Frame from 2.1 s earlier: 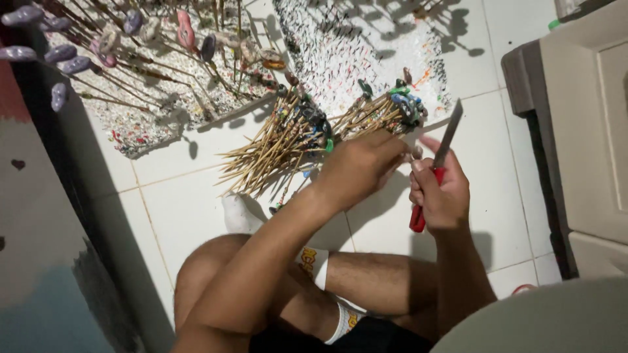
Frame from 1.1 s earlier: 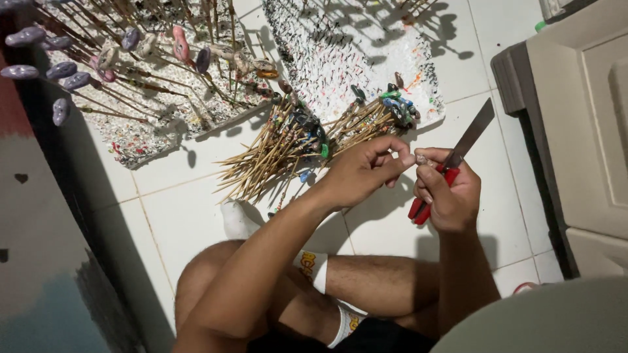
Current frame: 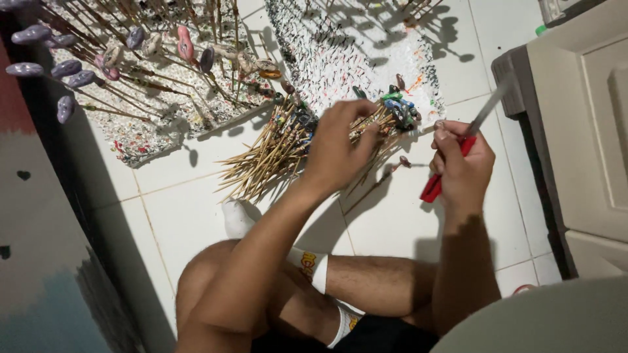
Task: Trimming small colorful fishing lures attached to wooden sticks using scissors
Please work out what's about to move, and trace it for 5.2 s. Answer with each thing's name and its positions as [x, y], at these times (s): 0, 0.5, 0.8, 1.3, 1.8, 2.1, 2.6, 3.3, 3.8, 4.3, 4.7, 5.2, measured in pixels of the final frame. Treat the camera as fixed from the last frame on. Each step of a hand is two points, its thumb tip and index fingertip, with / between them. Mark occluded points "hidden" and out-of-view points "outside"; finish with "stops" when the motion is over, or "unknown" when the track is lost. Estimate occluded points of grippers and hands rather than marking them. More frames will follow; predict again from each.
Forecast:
red-handled utility knife: [467, 139] [435, 136] [429, 136] [442, 114] outside outside [464, 174] [451, 173] [402, 193] [391, 195] stops
brownish lure on a wooden stick: [437, 126] [413, 123] [409, 121] [409, 124] hidden hidden hidden hidden hidden hidden hidden hidden
light blue lure on a wooden stick: hidden hidden hidden outside outside outside [433, 176] [419, 165] [387, 145] [386, 137] [385, 137] [391, 140]
left hand: [373, 128]/[376, 107] [366, 112]/[362, 90] [363, 111]/[359, 90] [346, 97]/[343, 79] [335, 89]/[332, 68] [336, 89]/[334, 68] [406, 169]/[406, 144] [399, 176]/[410, 167] [370, 159]/[369, 150] [366, 150]/[367, 147] [366, 149]/[363, 145] [368, 152]/[369, 153]
right hand: [440, 131]/[442, 125] [414, 128]/[420, 117] [410, 129]/[419, 118] [422, 112]/[422, 104] outside outside [455, 169]/[441, 163] [421, 175]/[422, 160] [405, 191]/[408, 153] [397, 193]/[401, 154] [396, 194]/[401, 155] [399, 190]/[406, 153]

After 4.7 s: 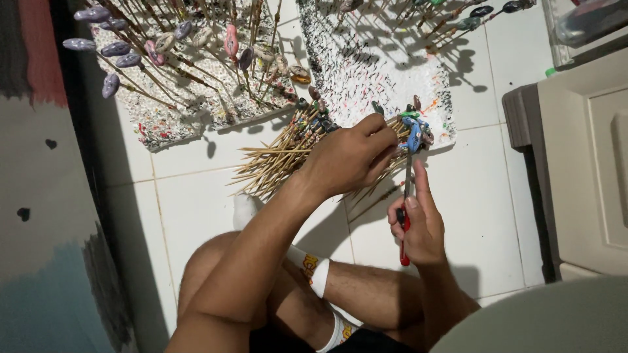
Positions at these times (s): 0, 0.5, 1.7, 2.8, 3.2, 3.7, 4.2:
red-handled utility knife: [406, 201] [408, 202] [401, 191] [402, 195] [401, 198] [431, 179] [430, 178]
light blue lure on a wooden stick: [414, 138] [418, 142] [416, 149] [407, 138] [409, 139] [424, 164] [421, 165]
left hand: [391, 150]/[389, 146] [392, 153]/[392, 155] [390, 144]/[389, 149] [373, 146]/[375, 148] [381, 147]/[380, 145] [410, 178]/[410, 168] [414, 184]/[413, 175]
right hand: [412, 198]/[419, 163] [415, 195]/[423, 162] [410, 182]/[419, 151] [408, 185]/[414, 153] [407, 188]/[408, 158] [419, 174]/[417, 160] [413, 173]/[411, 162]

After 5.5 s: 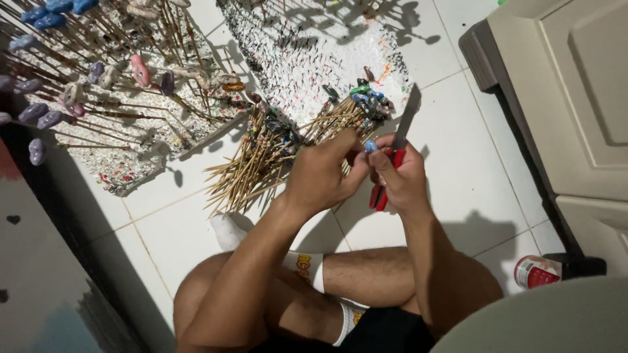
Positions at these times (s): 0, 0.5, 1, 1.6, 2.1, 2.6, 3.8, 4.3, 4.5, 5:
red-handled utility knife: [395, 149] [411, 147] [415, 147] [404, 148] [409, 154] [397, 172] [380, 178] [378, 178] [378, 175] [400, 162]
light blue lure on a wooden stick: [370, 147] [381, 151] [379, 143] [374, 142] [375, 144] [369, 136] [376, 135] [377, 144] [375, 150] [375, 150]
left hand: [362, 158]/[359, 154] [372, 166]/[369, 158] [369, 156]/[366, 153] [365, 152]/[364, 143] [361, 153]/[360, 145] [357, 150]/[353, 140] [351, 151]/[351, 149] [352, 153]/[350, 148] [351, 151]/[353, 144] [360, 151]/[359, 146]
right hand: [374, 149]/[376, 142] [386, 153]/[386, 144] [388, 147]/[391, 144] [381, 146]/[384, 147] [379, 153]/[385, 139] [403, 161]/[391, 133] [386, 169]/[382, 141] [383, 165]/[369, 145] [383, 162]/[374, 142] [392, 155]/[390, 132]

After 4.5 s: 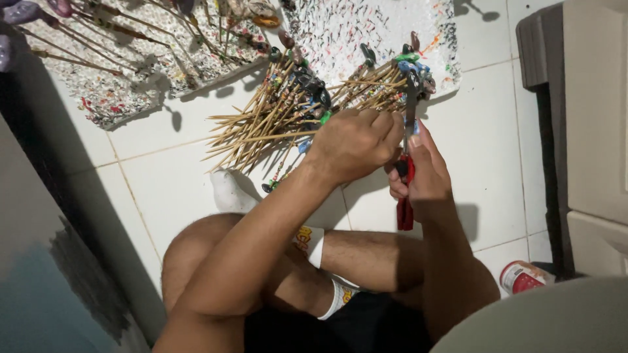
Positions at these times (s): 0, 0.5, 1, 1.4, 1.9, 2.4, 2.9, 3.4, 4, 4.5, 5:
red-handled utility knife: [407, 155] [437, 145] [457, 141] [452, 140] [459, 138] [423, 159] [414, 157] [418, 151] [456, 140] [478, 135] [476, 121]
light blue lure on a wooden stick: [416, 127] [417, 127] [433, 128] [426, 129] [429, 128] [430, 112] [424, 101] [428, 124] [429, 125] [449, 118] [440, 100]
left hand: [388, 124]/[391, 116] [399, 126]/[399, 119] [421, 138]/[421, 129] [411, 140]/[414, 132] [409, 133]/[413, 123] [402, 116]/[402, 107] [396, 108]/[394, 101] [396, 125]/[404, 115] [409, 138]/[417, 119] [418, 133]/[413, 119] [406, 126]/[404, 116]
right hand: [418, 142]/[409, 117] [431, 136]/[432, 110] [442, 134]/[432, 127] [437, 132]/[427, 132] [442, 125]/[434, 137] [434, 148]/[430, 115] [426, 147]/[421, 119] [433, 135]/[428, 110] [437, 129]/[432, 119] [456, 123]/[450, 112] [453, 107]/[453, 100]

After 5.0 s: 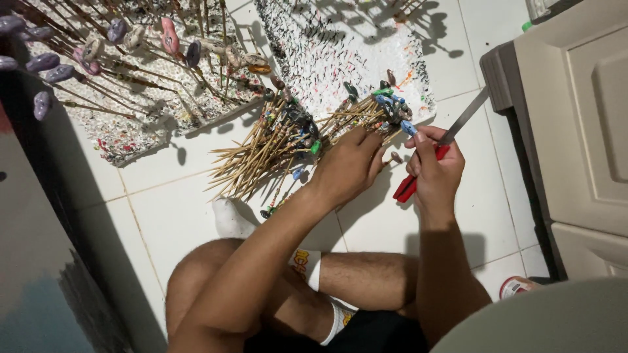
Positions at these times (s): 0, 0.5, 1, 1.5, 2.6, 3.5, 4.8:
red-handled utility knife: [442, 145] [434, 137] [435, 140] [452, 136] outside [441, 130] [395, 178]
dark gray-green lure on a wooden stick: hidden hidden hidden outside outside [406, 131] [390, 129]
black lure on a wooden stick: hidden hidden hidden hidden outside hidden [433, 155]
left hand: [382, 153]/[380, 144] [367, 132]/[364, 109] [364, 132]/[361, 109] [363, 130]/[359, 108] [361, 118]/[362, 96] [380, 135]/[386, 119] [372, 142]/[367, 138]
right hand: [421, 134]/[421, 128] [416, 129]/[419, 118] [412, 132]/[424, 118] [427, 139]/[440, 118] [442, 4]/outside [398, 143]/[416, 107] [398, 176]/[405, 138]

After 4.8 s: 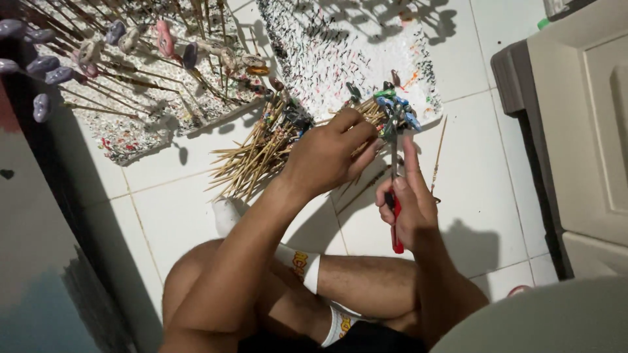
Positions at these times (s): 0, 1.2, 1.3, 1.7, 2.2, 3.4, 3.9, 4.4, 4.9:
red-handled utility knife: [397, 181] [392, 178] [391, 177] [389, 175] [384, 185] [389, 183] [416, 164] stops
dark gray-green lure on a wooden stick: [391, 132] [389, 141] [388, 141] [389, 137] [384, 134] [376, 126] [404, 147] [401, 157] [406, 156]
left hand: [374, 145]/[369, 140] [374, 157]/[366, 161] [371, 154]/[365, 160] [372, 144]/[370, 146] [358, 141]/[357, 138] [365, 141]/[353, 148] [385, 163]/[388, 156] [390, 169]/[386, 163] [390, 169]/[387, 169]
right hand: [400, 180]/[409, 141] [397, 168]/[408, 132] [397, 168]/[409, 132] [397, 169]/[408, 133] [391, 170]/[401, 135] [394, 173]/[401, 136] [404, 161]/[409, 134] [397, 164]/[399, 144] [408, 160]/[404, 138]

